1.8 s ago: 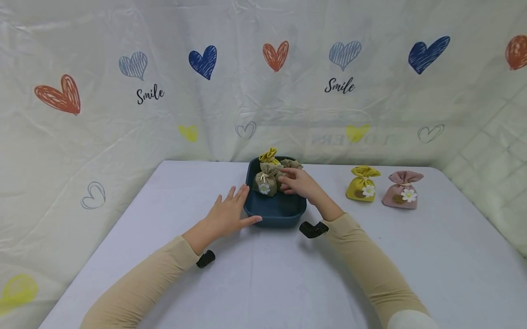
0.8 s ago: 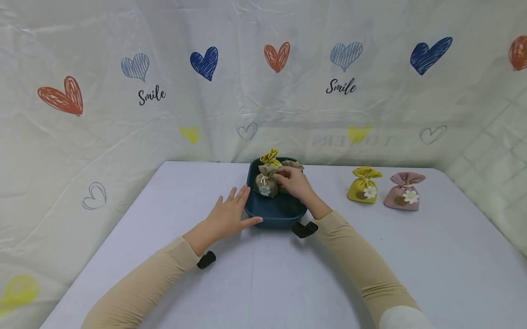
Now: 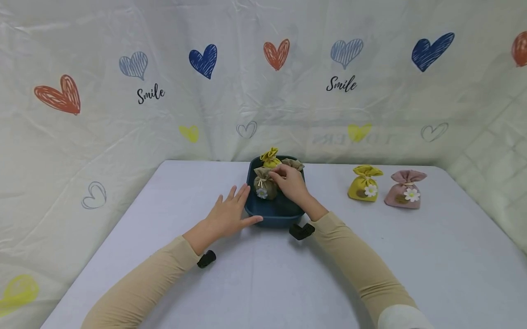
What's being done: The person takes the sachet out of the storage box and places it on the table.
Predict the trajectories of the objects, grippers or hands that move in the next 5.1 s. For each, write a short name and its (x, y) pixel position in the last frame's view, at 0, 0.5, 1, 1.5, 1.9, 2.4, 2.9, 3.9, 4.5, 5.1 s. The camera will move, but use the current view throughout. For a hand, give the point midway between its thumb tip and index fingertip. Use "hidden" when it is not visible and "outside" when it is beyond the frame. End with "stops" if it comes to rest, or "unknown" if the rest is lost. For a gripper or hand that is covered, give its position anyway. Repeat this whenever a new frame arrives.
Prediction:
beige sachet with white flower: (265, 185) (263, 188) (268, 188) (276, 186) (283, 186) (287, 183) (294, 179) (321, 178) (336, 179) (353, 181)
right hand: (276, 174) (277, 174) (281, 171) (291, 169) (300, 169) (306, 166) (314, 161) (343, 160) (361, 159) (379, 162)

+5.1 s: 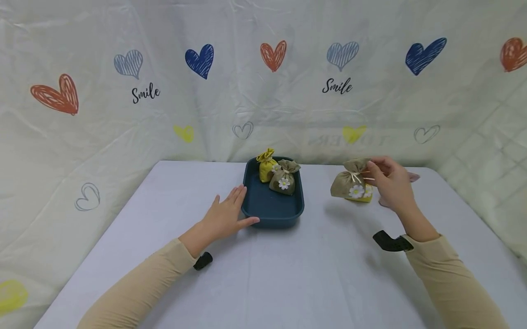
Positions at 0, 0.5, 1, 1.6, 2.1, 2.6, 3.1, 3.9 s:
beige sachet with white flower: (349, 182) (365, 183) (380, 184) (399, 186) (409, 190) (421, 193) (433, 197) (438, 201)
right hand: (375, 163) (391, 165) (408, 166) (429, 167) (440, 170) (450, 174) (463, 178) (466, 183)

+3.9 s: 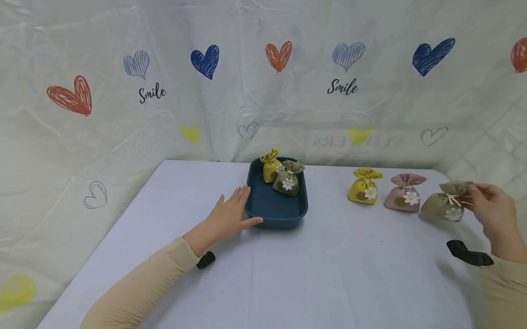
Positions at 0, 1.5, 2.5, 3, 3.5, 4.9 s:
right hand: (474, 186) (492, 194) (499, 183) (477, 170) (440, 163) (345, 167)

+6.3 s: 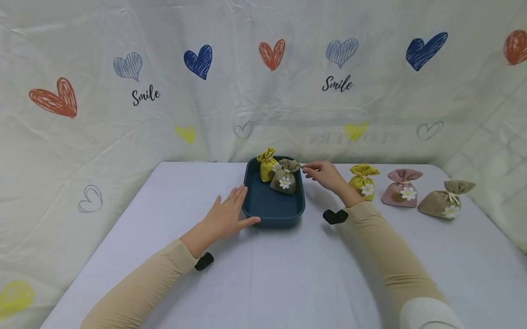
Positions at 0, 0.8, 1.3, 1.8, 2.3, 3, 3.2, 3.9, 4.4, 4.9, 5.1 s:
beige sachet with white flower: (284, 178) (284, 178) (283, 181) (282, 182) (281, 184) (284, 182) (286, 183) (293, 188) (303, 186) (314, 184) (318, 184)
right hand: (310, 168) (303, 166) (297, 167) (293, 167) (293, 165) (296, 161) (298, 163) (308, 168) (321, 165) (334, 162) (338, 163)

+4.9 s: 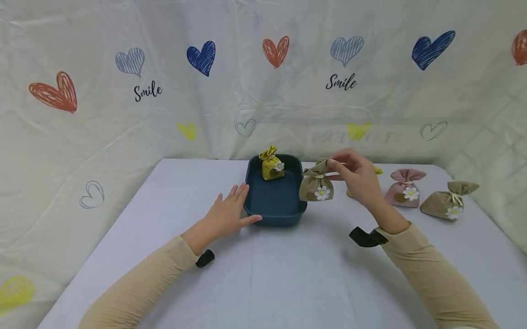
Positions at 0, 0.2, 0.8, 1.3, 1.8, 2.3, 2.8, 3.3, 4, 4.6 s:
beige sachet with white flower: (316, 184) (321, 184) (334, 187) (351, 189) (363, 195) (373, 204) (382, 210) (386, 217) (384, 214) (386, 212)
right hand: (337, 162) (342, 162) (355, 166) (374, 168) (385, 175) (393, 184) (405, 189) (411, 193) (413, 193) (416, 193)

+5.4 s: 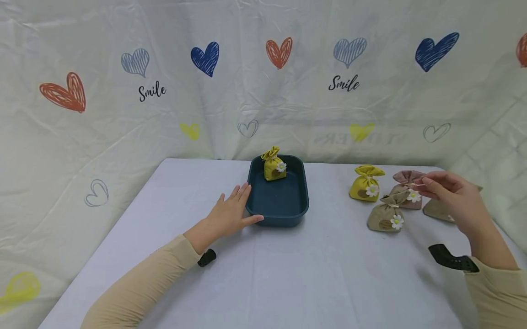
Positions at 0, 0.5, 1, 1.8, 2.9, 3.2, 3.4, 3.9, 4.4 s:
right hand: (429, 181) (406, 177) (382, 172) (343, 164) (305, 151) (302, 144) (299, 143) (291, 145) (288, 148)

